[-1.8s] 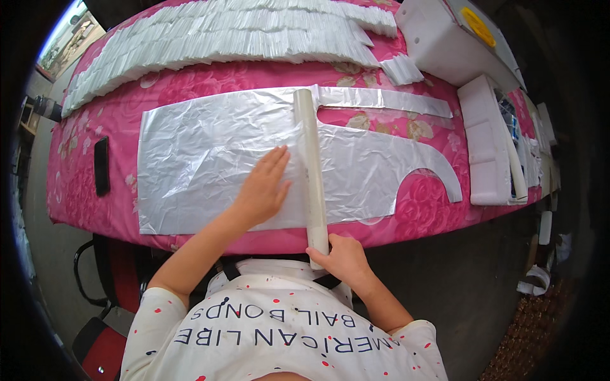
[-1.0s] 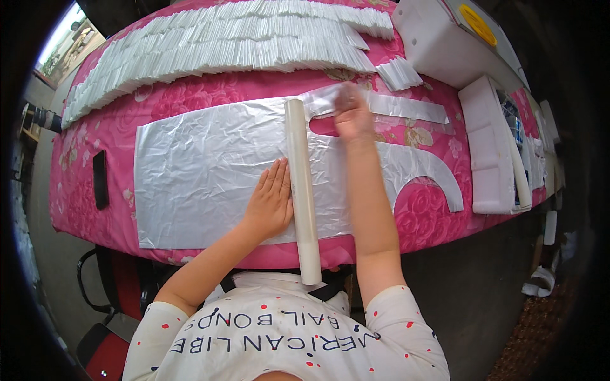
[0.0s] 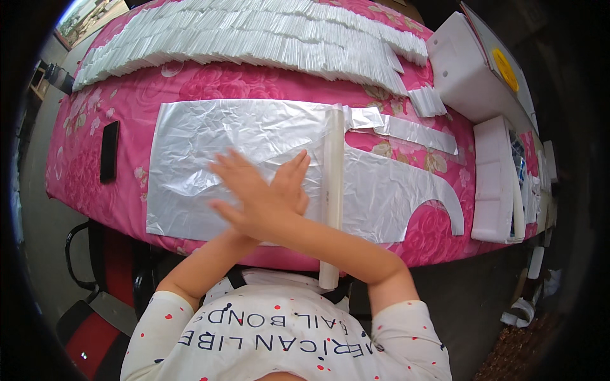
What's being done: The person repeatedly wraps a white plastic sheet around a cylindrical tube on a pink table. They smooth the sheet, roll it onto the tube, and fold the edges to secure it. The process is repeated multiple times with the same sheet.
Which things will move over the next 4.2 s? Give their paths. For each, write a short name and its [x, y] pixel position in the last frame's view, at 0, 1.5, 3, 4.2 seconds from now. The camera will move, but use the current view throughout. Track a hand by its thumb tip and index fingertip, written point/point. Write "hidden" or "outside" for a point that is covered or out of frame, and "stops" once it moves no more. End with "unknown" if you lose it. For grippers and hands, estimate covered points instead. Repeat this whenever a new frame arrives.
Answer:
cream cylindrical tube: [333, 195] [162, 178] [254, 222] [292, 203]
white plastic apron sheet: [243, 167] [162, 177] [269, 198] [313, 152]
left hand: [307, 190]/[304, 156] [184, 252]/[153, 228] [221, 283]/[232, 280] [286, 272]/[295, 232]
right hand: [215, 203]/[212, 165] [150, 176]/[160, 141] [311, 139]/[311, 142] [335, 105]/[338, 99]

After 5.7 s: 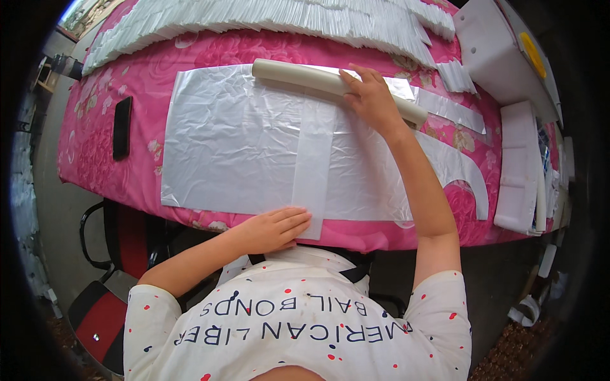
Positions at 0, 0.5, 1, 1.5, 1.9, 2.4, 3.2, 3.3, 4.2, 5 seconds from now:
cream cylindrical tube: [340, 88] [334, 106] stops
white plastic apron sheet: [313, 162] [310, 169] [314, 147] [318, 140] [318, 139] [312, 179] [313, 162] [318, 165] [247, 243] [478, 81]
left hand: [294, 243]/[308, 224] [296, 244]/[306, 192] [292, 176]/[287, 143] [311, 190]/[315, 154] [306, 178]/[316, 149] [299, 216]/[315, 199] [307, 180]/[298, 136] [324, 192]/[317, 143] [246, 255]/[249, 221] [273, 221]/[278, 179]
right hand: [350, 95]/[340, 76] [322, 194]/[311, 180] [326, 163]/[326, 169] [341, 153]/[346, 137] [342, 155]/[328, 141] [330, 199]/[319, 190] [326, 169]/[332, 182] [325, 168]/[331, 181] [277, 249]/[268, 220] [483, 86]/[484, 86]

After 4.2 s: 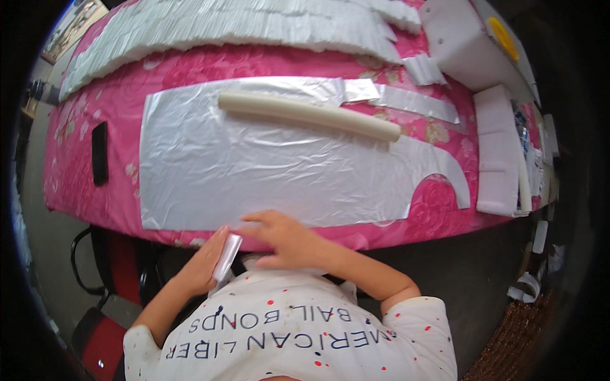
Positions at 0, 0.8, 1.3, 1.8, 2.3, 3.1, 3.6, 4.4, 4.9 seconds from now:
cream cylindrical tube: [311, 114] [311, 114] [311, 114] [309, 166] [328, 170] [335, 173] stops
white plastic apron sheet: [227, 257] [448, 72] [439, 69] hidden hidden hidden hidden hidden hidden
white plastic apron sheet: [281, 157] [281, 157] [281, 157] [281, 157] [300, 160] [356, 168] [247, 154] stops
left hand: [229, 269]/[228, 236] [251, 233]/[251, 192] [265, 221]/[271, 181] [317, 210]/[320, 166] [343, 215]/[347, 176] [356, 214]/[352, 178] [167, 176]/[170, 169] [314, 187]/[314, 153] unknown
right hand: [257, 260]/[244, 234] [453, 76]/[455, 76] [370, 117]/[375, 96] [354, 201]/[355, 174] [451, 175]/[452, 172] [393, 183]/[397, 181] [335, 243]/[354, 232] [327, 145]/[337, 165] [448, 90]/[444, 82]

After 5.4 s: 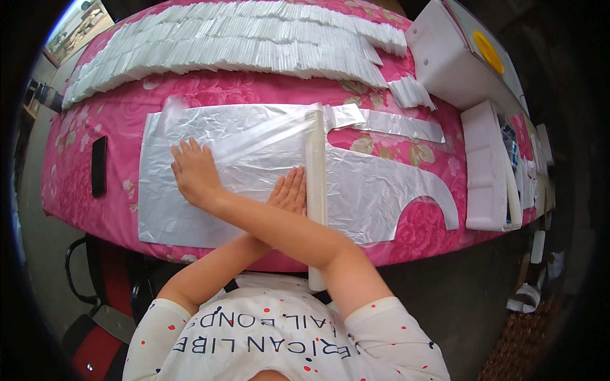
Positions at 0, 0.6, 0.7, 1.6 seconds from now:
cream cylindrical tube: [315, 195] [315, 195] [315, 195] [174, 196]
white plastic apron sheet: [234, 171] [227, 175] [227, 176] [175, 183]
left hand: [303, 207]/[304, 174] [285, 128]/[294, 127] [287, 119]/[300, 125] [161, 250]/[155, 236]
right hand: [175, 167]/[175, 147] [330, 204]/[329, 182] [333, 211]/[330, 186] [180, 214]/[165, 192]

